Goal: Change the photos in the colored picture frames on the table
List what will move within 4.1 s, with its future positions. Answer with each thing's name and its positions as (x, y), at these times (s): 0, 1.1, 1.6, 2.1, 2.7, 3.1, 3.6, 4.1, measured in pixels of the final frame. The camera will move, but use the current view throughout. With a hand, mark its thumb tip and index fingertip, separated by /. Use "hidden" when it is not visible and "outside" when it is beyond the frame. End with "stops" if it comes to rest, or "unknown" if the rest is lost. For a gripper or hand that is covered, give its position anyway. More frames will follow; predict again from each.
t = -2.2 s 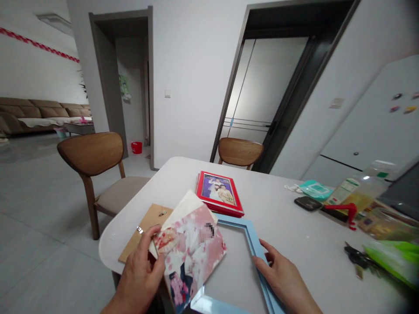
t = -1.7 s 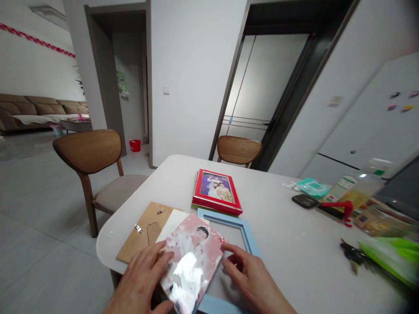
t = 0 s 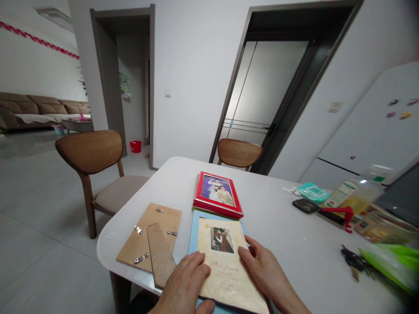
cream paper insert: (227, 262) (217, 255) (222, 257) hidden hidden hidden hidden hidden
brown backing board with stand: (152, 240) (155, 245) (162, 237) (225, 258) (226, 259) (227, 258) (224, 257) (218, 260)
left hand: (204, 303)/(210, 271) (136, 279)/(138, 262) (149, 279)/(148, 256) (212, 296)/(214, 293) outside/(211, 298) outside/(213, 294) outside/(210, 298) outside/(210, 296)
right hand: (239, 245)/(234, 235) (194, 270)/(193, 250) (181, 285)/(169, 255) unknown

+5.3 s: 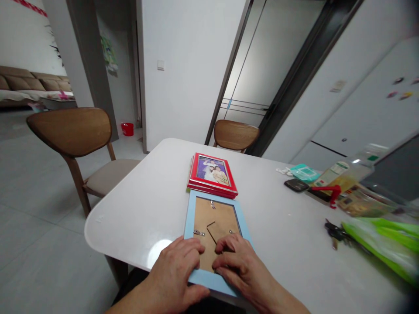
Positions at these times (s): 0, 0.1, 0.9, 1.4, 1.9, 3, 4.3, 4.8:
light blue picture frame: (216, 235) (217, 235) (286, 243) (302, 235) (293, 235) stops
pink couple photo: hidden hidden hidden (301, 235) (293, 235) stops
brown backing board with stand: (216, 234) (217, 233) (280, 239) hidden hidden hidden hidden hidden
red picture frame: (213, 173) (213, 173) (213, 173) (213, 173) (213, 170) (210, 248) stops
brown backing board with stand: hidden hidden hidden hidden hidden (216, 250) (205, 244) (209, 247)
right hand: (219, 269)/(214, 275) (222, 269)/(215, 275) (271, 249)/(246, 243) (320, 228)/(318, 222) (226, 192)/(225, 181) (239, 243)/(236, 218) (209, 256)/(196, 246) (208, 217)/(204, 211)

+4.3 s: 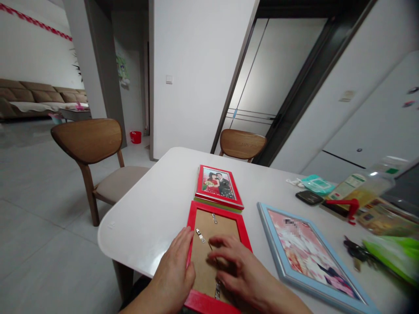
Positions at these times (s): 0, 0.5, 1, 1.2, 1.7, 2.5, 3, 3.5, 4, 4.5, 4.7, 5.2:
red picture frame: (217, 257) (221, 258) (218, 256) (218, 257) (221, 271) (232, 262) (230, 258) (227, 255) stops
brown backing board with stand: (216, 256) (218, 258) (216, 254) (216, 255) (211, 246) (155, 237) stops
cream paper insert: hidden hidden hidden hidden (238, 229) (230, 250) (227, 245) (224, 240) (221, 235) (231, 255) (233, 254) (230, 251)
left hand: (186, 263)/(194, 233) (186, 262)/(194, 233) (186, 263)/(194, 232) (189, 263)/(194, 232) (195, 236)/(196, 229) (237, 303)/(238, 250) (171, 247)/(174, 231) (190, 287)/(200, 245) (210, 243)/(201, 216) (202, 294)/(212, 265) (202, 290)/(214, 266) (205, 288)/(214, 272)
right hand: (219, 268)/(205, 257) (216, 228)/(212, 222) (224, 263)/(219, 243) (230, 275)/(222, 248) (233, 258)/(223, 234) (257, 240)/(260, 221) (256, 246)/(253, 230) (208, 237)/(203, 222) (243, 231)/(234, 216) (248, 240)/(236, 221) (251, 241)/(236, 222) (250, 237)/(238, 230)

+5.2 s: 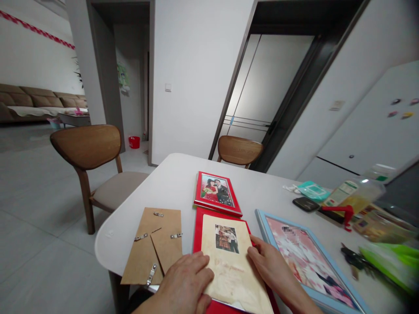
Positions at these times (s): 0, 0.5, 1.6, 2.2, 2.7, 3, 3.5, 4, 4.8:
brown backing board with stand: (155, 246) (155, 246) (228, 264) (229, 263) (228, 262) (230, 260) (227, 260) (225, 258) (224, 261)
left hand: (205, 300)/(215, 283) (209, 297)/(218, 284) outside/(226, 279) outside/(219, 298) outside/(219, 298) outside/(217, 298) outside/(215, 300) outside/(213, 299) outside/(217, 293)
right hand: (250, 246)/(238, 238) (243, 249)/(243, 247) (255, 307)/(238, 272) (252, 264)/(243, 253) (256, 265)/(245, 256) (238, 308)/(223, 297) (215, 250)/(206, 245) (209, 240)/(203, 243) (219, 217)/(220, 220)

